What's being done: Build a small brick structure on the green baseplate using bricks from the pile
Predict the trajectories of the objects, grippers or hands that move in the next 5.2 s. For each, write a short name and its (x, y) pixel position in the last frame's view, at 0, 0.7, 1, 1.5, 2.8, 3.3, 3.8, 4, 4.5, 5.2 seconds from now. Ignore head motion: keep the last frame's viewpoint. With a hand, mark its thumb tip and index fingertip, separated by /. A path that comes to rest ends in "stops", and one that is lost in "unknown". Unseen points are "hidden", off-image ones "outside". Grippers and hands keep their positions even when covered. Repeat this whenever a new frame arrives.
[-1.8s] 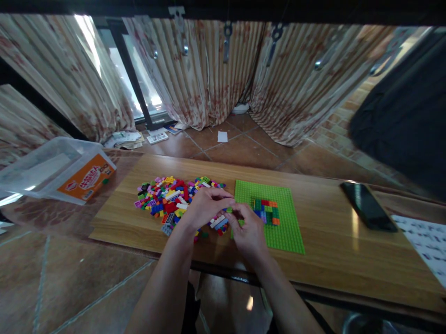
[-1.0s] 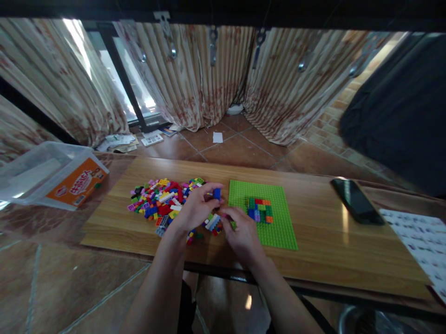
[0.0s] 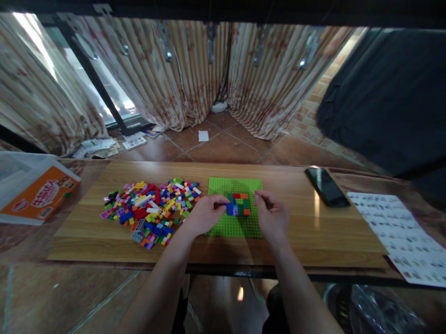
left hand: (225, 208)/(233, 206) (236, 208)/(237, 208) (237, 205)/(238, 207) (236, 204)/(236, 206) (232, 204)/(227, 197) (230, 200)/(226, 193) (193, 182)/(193, 179) (189, 183)/(189, 180) (172, 183)/(172, 181) (183, 189)/(187, 187)
right hand: (256, 194)/(253, 194) (256, 197)/(252, 196) (255, 198)/(251, 198) (249, 201)/(248, 199) (242, 202)/(247, 197) (248, 197)/(248, 197) (245, 200)/(240, 198) (213, 217)/(208, 213) (188, 223)/(190, 212) (196, 214)/(194, 208)

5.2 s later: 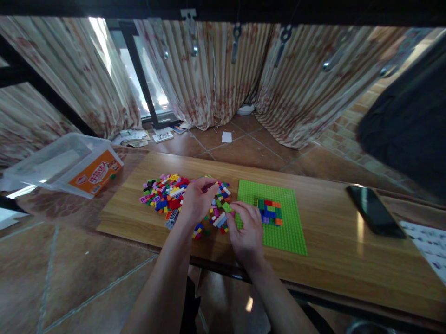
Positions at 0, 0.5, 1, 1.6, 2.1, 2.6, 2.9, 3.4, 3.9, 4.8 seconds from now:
lime green brick: (226, 207) (258, 207) (259, 210) (261, 212) stops
left hand: (219, 186)/(221, 185) (258, 208)/(261, 204) (257, 211)/(260, 208) (259, 211)/(262, 212) (259, 209)/(261, 211) (259, 210)/(260, 212) (259, 210)/(260, 213) (258, 204)/(259, 211) (220, 181)/(222, 186) (175, 179)/(179, 176)
right hand: (230, 213)/(228, 207) (260, 211)/(260, 208) (295, 207)/(289, 208) (294, 207)/(288, 207) (291, 207)/(286, 207) (290, 208)/(285, 207) (286, 208)/(282, 207) (287, 207)/(283, 207) (263, 215)/(257, 215) (230, 220)/(225, 219)

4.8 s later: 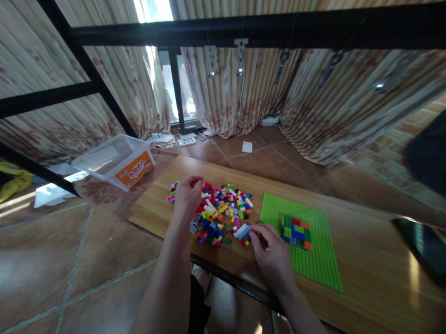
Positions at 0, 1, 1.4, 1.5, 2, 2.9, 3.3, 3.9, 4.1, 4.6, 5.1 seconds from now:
gray brick: (197, 220) hidden hidden hidden hidden (236, 203) (298, 234) (300, 239) stops
left hand: (202, 183)/(205, 180) (204, 204)/(208, 205) (204, 214)/(208, 213) (203, 213)/(210, 211) (200, 223)/(194, 213) (241, 211)/(241, 203) (291, 238)/(298, 234) (278, 225)/(284, 223) (282, 227)/(284, 224) (292, 232)/(284, 224) (292, 232)/(284, 223)
right hand: (253, 233)/(248, 230) (252, 234)/(248, 232) (252, 235)/(248, 232) (253, 235)/(248, 232) (253, 234)/(248, 232) (268, 236)/(260, 231) (301, 240)/(294, 233) (305, 242)/(300, 239) stops

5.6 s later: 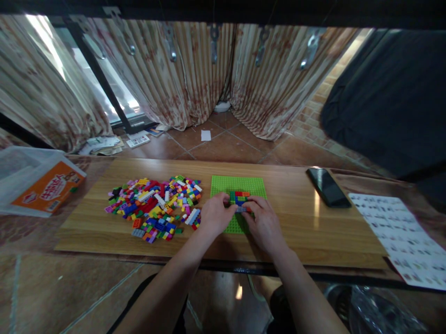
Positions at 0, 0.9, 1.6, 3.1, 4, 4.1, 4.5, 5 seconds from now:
dark green brick: (179, 230) (179, 230) (179, 230) hidden (233, 212) (234, 212) (233, 209) (235, 208)
left hand: (235, 206)/(230, 200) (235, 205)/(230, 202) (232, 202)/(230, 200) (156, 176)/(158, 174) (220, 202)/(225, 205) (222, 204)/(226, 207) (227, 209)/(230, 204) (230, 208)/(232, 204)
right hand: (244, 211)/(241, 209) (246, 206)/(250, 199) (255, 198)/(254, 199) (179, 235)/(176, 234) (234, 211)/(232, 211) (235, 211)/(232, 211) (238, 211)/(233, 210) (242, 206)/(240, 206)

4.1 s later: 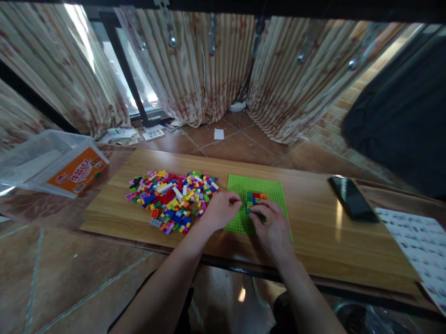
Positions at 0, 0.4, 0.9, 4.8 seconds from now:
left hand: (239, 202)/(243, 206) (244, 208)/(247, 204) (246, 208)/(248, 204) unknown
right hand: (252, 212)/(249, 211) (255, 212)/(249, 211) (261, 207)/(258, 207) (292, 199)/(293, 197)

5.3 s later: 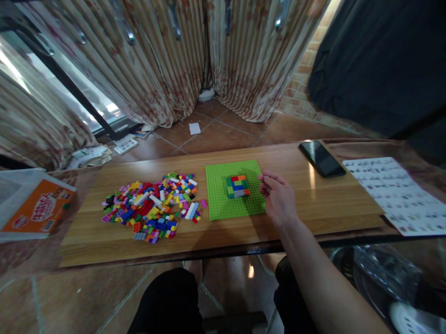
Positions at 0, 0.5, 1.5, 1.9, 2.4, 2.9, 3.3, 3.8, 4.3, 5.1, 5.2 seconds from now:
long white brick: (191, 211) (191, 210) (192, 208) (192, 205) (191, 207) (207, 190) (224, 185) (229, 184) stops
right hand: (263, 177)/(264, 174) (258, 177)/(259, 174) (241, 193)/(242, 185) (239, 197)/(243, 188) (241, 190)/(243, 187) (230, 192)/(227, 189) (234, 187)/(229, 185) (238, 183)/(233, 184) stops

